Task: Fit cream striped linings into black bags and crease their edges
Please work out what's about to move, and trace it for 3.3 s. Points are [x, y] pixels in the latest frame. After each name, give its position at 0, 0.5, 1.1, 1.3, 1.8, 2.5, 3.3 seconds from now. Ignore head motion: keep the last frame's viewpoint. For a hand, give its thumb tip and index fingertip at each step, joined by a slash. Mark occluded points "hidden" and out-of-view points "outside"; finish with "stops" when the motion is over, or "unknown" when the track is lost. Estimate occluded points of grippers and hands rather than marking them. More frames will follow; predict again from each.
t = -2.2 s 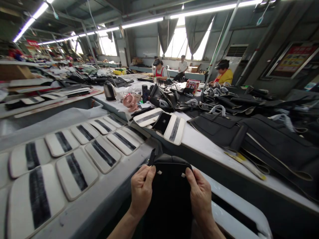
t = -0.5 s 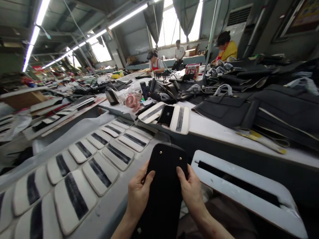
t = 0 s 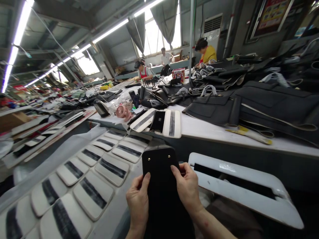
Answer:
black bag with metal studs: [163, 189] [167, 192] [167, 190] [167, 192] [163, 197] [163, 203] [161, 195]
left hand: [149, 175]/[148, 174] [154, 168]/[153, 171] [152, 163]/[151, 159] [154, 157]/[157, 155] [151, 151]/[162, 155] [169, 165]/[173, 157] [154, 156]/[158, 155]
right hand: [173, 164]/[175, 171] [177, 160]/[182, 171] [178, 159]/[184, 169] [178, 162]/[183, 169] [169, 163]/[168, 165] [174, 192]/[169, 202] [168, 167]/[173, 167]

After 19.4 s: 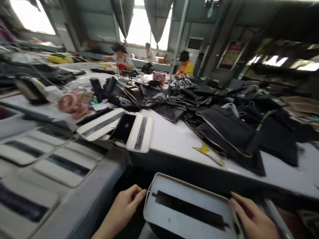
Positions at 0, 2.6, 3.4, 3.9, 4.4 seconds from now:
black bag with cream edging: [189, 216] [158, 181] stops
cream striped lining with black pocket: [141, 133] [141, 133] [138, 113] [151, 121] [173, 92]
cream striped lining: [101, 124] hidden [86, 121] [97, 120] [100, 121]

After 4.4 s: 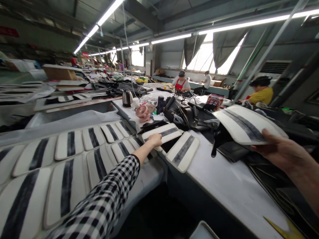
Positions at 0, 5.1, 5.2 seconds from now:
black bag with cream edging: [203, 231] hidden outside
cream striped lining with black pocket: [244, 125] outside outside
right hand: [265, 135]/[259, 129] outside outside

